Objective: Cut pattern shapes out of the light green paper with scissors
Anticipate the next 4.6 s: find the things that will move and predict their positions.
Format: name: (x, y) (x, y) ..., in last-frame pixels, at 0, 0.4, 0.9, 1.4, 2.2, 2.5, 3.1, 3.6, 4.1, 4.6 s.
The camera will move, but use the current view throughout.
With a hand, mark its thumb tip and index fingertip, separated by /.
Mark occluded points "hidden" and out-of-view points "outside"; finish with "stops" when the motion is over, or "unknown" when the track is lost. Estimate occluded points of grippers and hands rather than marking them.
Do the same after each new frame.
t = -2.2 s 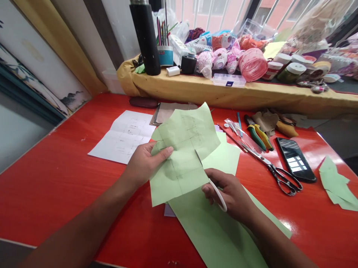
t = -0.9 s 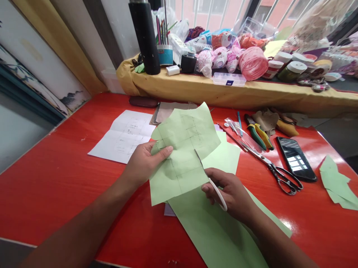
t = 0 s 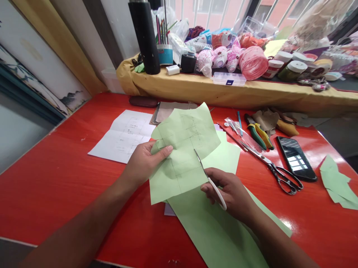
light green paper with pencil pattern: (182, 151) (182, 151) (183, 151) (184, 150) (174, 129) (190, 146) (199, 173) (190, 164) (181, 145) (181, 145)
white-handled scissors: (209, 179) (209, 179) (209, 179) (213, 184) (222, 169) (232, 162) (230, 167) (239, 160) (222, 173) (218, 174)
left hand: (176, 146)/(173, 152) (177, 146)/(173, 152) (178, 147)/(174, 152) (175, 147)/(174, 147) (167, 137)/(167, 135) (181, 150)/(181, 150) (183, 162)/(188, 162) (180, 148)/(180, 151) (170, 140)/(173, 138) (172, 140)/(175, 138)
right hand: (197, 184)/(204, 186) (197, 183)/(204, 186) (197, 183)/(203, 187) (200, 185)/(198, 184) (214, 168)/(208, 165) (227, 155)/(217, 156) (219, 163)/(218, 171) (232, 155)/(223, 158) (221, 170)/(207, 173) (221, 174)/(202, 176)

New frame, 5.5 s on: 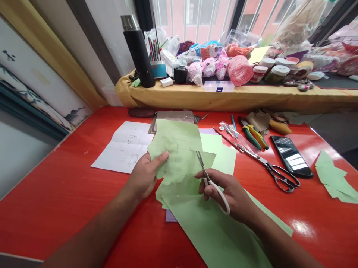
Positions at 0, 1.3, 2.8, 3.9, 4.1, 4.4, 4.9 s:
light green paper with pencil pattern: (179, 156) (181, 156) (176, 165) (170, 174) (169, 174) stops
white-handled scissors: (210, 182) (207, 184) (205, 188) (204, 193) stops
left hand: (171, 149)/(174, 147) (179, 161)/(181, 153) (175, 160)/(172, 154) (172, 168)/(167, 167) (172, 168)/(166, 167) (172, 169)/(167, 167) (170, 173)/(167, 167)
right hand: (202, 186)/(196, 180) (196, 187)/(196, 181) (194, 195)/(194, 188) (194, 204)/(193, 194) (193, 204)/(194, 194) (193, 204)/(194, 195) (195, 207)/(194, 197)

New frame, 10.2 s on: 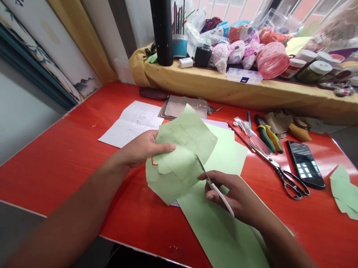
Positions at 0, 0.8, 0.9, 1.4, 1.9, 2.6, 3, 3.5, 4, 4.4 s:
light green paper with pencil pattern: (180, 154) (190, 143) (190, 144) (195, 146) (195, 149) (194, 151) stops
white-handled scissors: (212, 185) (216, 178) (217, 177) (220, 175) stops
left hand: (179, 149)/(180, 142) (183, 141)/(184, 135) (184, 142)/(185, 136) (192, 146)/(191, 139) (196, 149)/(196, 149) (196, 151)/(197, 152) stops
right hand: (203, 192)/(199, 183) (208, 183)/(201, 177) (209, 182)/(202, 176) (210, 177)/(204, 172) stops

